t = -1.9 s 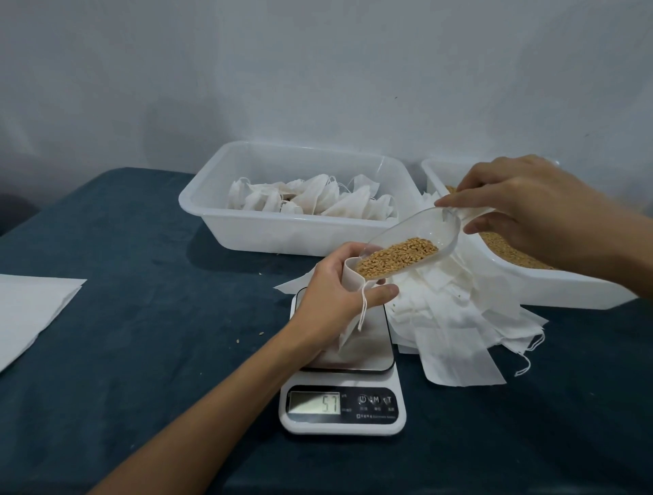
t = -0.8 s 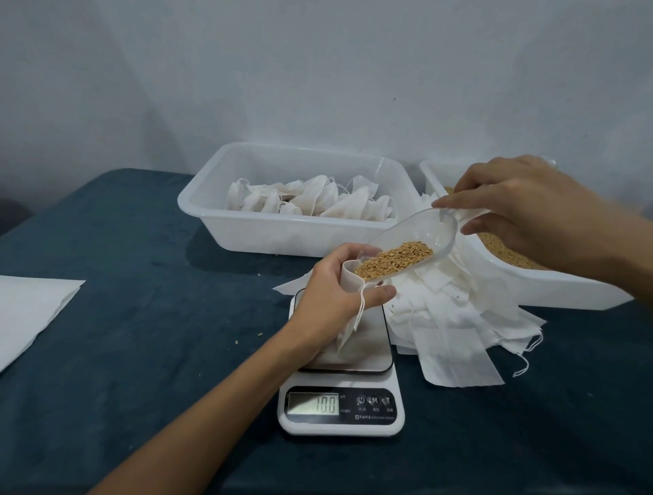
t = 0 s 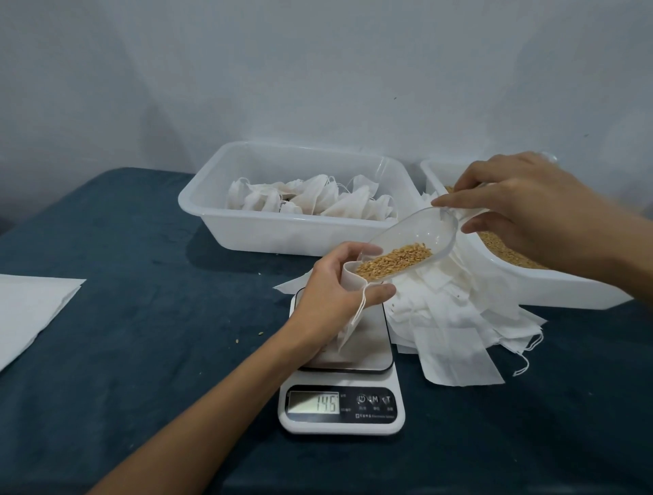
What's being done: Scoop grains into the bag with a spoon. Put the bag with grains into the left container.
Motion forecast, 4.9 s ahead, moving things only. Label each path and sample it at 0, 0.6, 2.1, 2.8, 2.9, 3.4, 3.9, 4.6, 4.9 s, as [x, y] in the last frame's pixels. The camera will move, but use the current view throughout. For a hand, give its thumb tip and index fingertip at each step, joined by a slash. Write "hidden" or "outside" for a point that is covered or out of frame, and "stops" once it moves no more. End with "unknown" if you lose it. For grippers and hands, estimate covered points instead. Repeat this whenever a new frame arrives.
clear plastic scoop: [410, 243] [409, 242] [428, 238] [507, 223] [506, 240] [508, 241] stops
white drawstring bag: [352, 305] [352, 305] [354, 307] [351, 310] [354, 307] [350, 243] [345, 162] [349, 171] [351, 175]
left hand: [395, 291]/[384, 252] [395, 292]/[385, 251] [392, 291]/[379, 257] [384, 281]/[375, 253] [385, 279]/[380, 261] [370, 205]/[378, 216] [342, 142]/[344, 149] [385, 146]/[377, 140] [390, 252]/[391, 254]
right hand: [469, 225]/[439, 202] [468, 223]/[438, 201] [477, 238]/[456, 218] [528, 249]/[543, 245] [521, 261]/[536, 255] [485, 207]/[485, 210] [425, 239]/[425, 244] [451, 230]/[446, 236] [459, 226]/[455, 234]

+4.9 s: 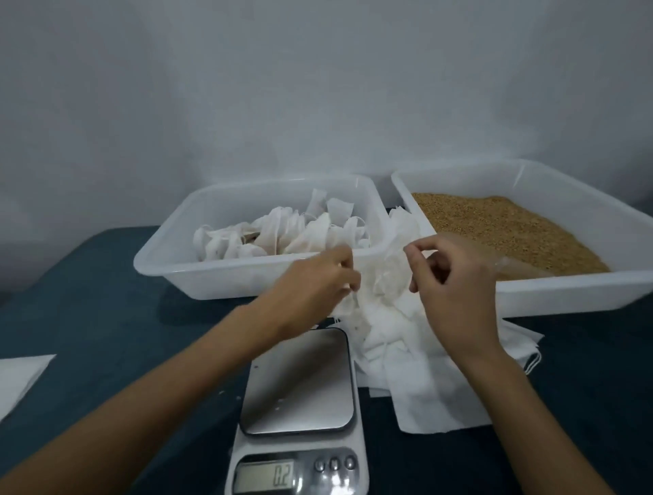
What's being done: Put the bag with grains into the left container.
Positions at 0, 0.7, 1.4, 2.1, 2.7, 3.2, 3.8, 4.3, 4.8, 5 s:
white drawstring bag: [349, 301] [317, 271] [330, 288] [335, 305] [334, 293] [330, 290] [339, 294] [345, 311] [331, 336] [331, 326]
left hand: [350, 283]/[353, 285] [292, 268]/[302, 267] [314, 294]/[298, 284] [322, 292]/[324, 301] [319, 287]/[311, 265] [310, 289]/[311, 303] [300, 283]/[311, 292] [359, 341]/[344, 269] [371, 334]/[366, 302] [360, 326]/[356, 301]
right hand: [411, 248]/[407, 258] [362, 273]/[354, 267] [353, 289]/[367, 301] [357, 294]/[343, 299] [358, 280]/[345, 277] [355, 280]/[357, 299] [360, 278]/[366, 300] [356, 278]/[362, 315] [340, 250]/[324, 307] [444, 164]/[432, 207]

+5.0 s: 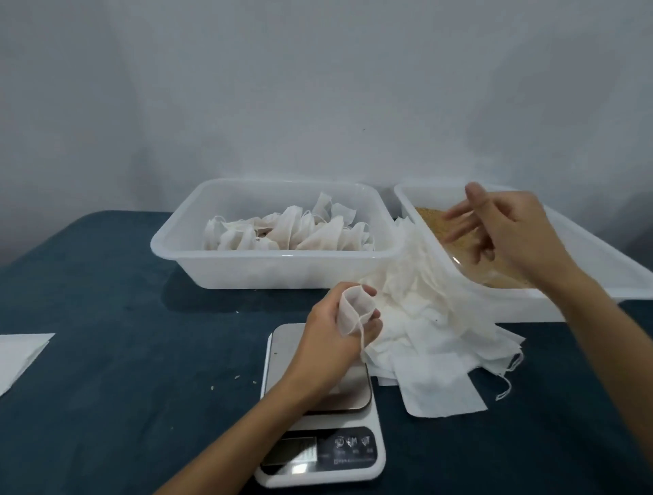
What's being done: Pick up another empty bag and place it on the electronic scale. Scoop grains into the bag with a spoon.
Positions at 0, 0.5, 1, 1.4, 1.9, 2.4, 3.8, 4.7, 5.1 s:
clear plastic scoop: [484, 269] [470, 266] [493, 242] [470, 253] [484, 269] [491, 246] [387, 277] [382, 277] [378, 274]
white drawstring bag: [354, 316] [341, 311] [308, 293] [310, 293] [323, 301] [336, 310] [337, 326] stops
left hand: [381, 318]/[378, 296] [368, 320]/[365, 296] [339, 297]/[336, 274] [340, 300]/[336, 272] [356, 310]/[350, 279] [371, 321]/[364, 289] [375, 324]/[366, 299] [375, 326]/[360, 297] [372, 327]/[360, 296]
right hand: [469, 183]/[449, 219] [486, 290]/[497, 282] [519, 260]/[526, 248] [501, 267]/[500, 254] [515, 274]/[517, 267] [537, 248]/[528, 249] [445, 247]/[419, 232] [439, 239]/[412, 227] [438, 237]/[410, 224]

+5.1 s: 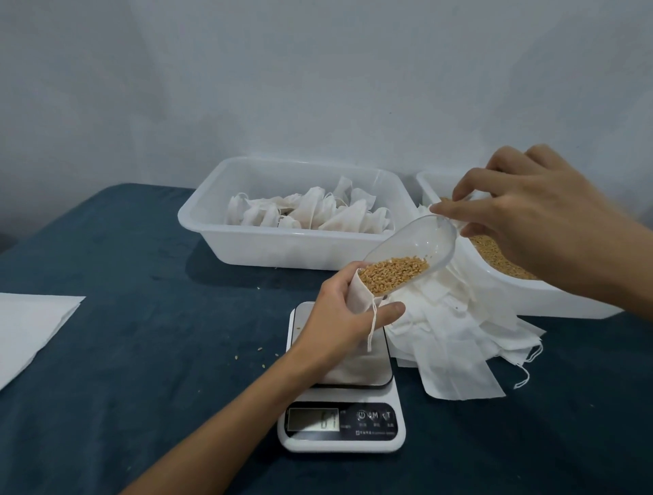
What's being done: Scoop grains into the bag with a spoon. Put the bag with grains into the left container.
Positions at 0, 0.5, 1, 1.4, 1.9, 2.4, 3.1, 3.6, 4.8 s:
clear plastic scoop: [411, 255] [410, 254] [410, 252] [405, 253] [406, 249] [406, 248] [423, 224] [496, 245] [527, 258]
white drawstring bag: [360, 302] [360, 302] [356, 304] [353, 303] [353, 305] [355, 305] [354, 304] [356, 306] [312, 191]
left hand: [398, 308]/[386, 278] [395, 308]/[386, 278] [393, 307]/[384, 275] [389, 304]/[382, 272] [392, 306]/[384, 271] [394, 307]/[386, 271] [389, 304]/[377, 261] [392, 306]/[379, 261] [317, 156]/[330, 167]
right hand: [472, 222]/[444, 207] [472, 223]/[445, 208] [468, 222]/[445, 210] [468, 223]/[442, 213] [468, 218]/[443, 210] [468, 216]/[442, 205] [487, 217]/[478, 195] [523, 266]/[538, 264] [409, 273]/[402, 269]

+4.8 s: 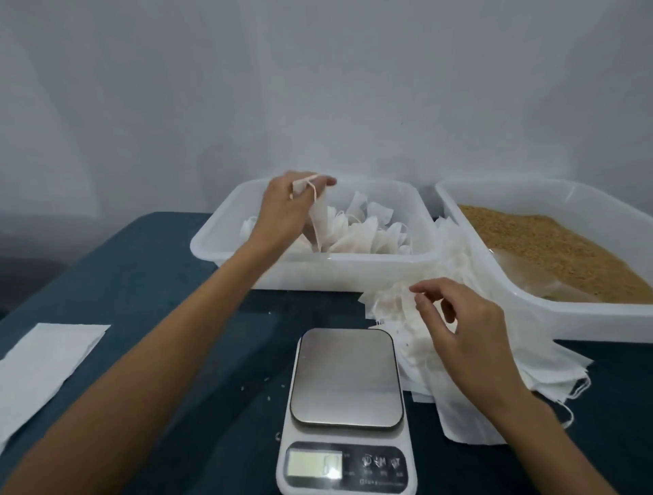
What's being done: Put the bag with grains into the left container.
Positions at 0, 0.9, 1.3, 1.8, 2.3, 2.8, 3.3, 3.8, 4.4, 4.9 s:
white drawstring bag: hidden hidden [426, 312] [427, 299] [447, 300] [470, 260] [433, 280] [432, 294] [400, 296] [398, 293]
left hand: [318, 179]/[332, 189] [337, 192]/[337, 193] [409, 319]/[423, 316] [400, 300]/[402, 299] [443, 278]/[443, 282] [432, 244]/[437, 242] [431, 284]/[433, 277] [421, 285]/[419, 280] [384, 293]/[369, 298] [382, 293]/[378, 297]
right hand: [420, 298]/[412, 294] [434, 293]/[425, 289] [470, 273]/[463, 267] [476, 270]/[467, 266] [504, 256]/[486, 254] [485, 263]/[498, 244] [432, 284]/[443, 277] [450, 285]/[441, 275] [439, 286]/[437, 288] [434, 288]/[440, 290]

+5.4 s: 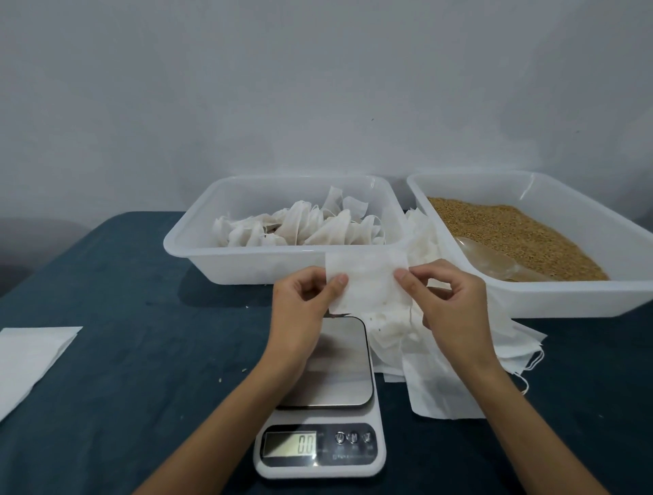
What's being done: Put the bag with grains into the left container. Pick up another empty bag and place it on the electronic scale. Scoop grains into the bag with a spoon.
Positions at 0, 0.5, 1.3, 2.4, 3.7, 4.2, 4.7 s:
clear plastic scoop: [490, 260] [490, 260] [490, 260] [515, 229] [516, 235] [414, 247] [394, 258]
white drawstring bag: [366, 282] [367, 281] [359, 308] [334, 322] stops
left hand: [342, 274]/[337, 291] [340, 269]/[342, 293] [363, 323]/[364, 268] [368, 318]/[359, 284] [368, 323]/[359, 290] stops
right hand: [402, 268]/[402, 277] [398, 271]/[394, 288] [368, 261]/[384, 316] [531, 267]/[555, 260] [580, 246]/[563, 243] [475, 240]/[444, 232] [460, 230]/[416, 213]

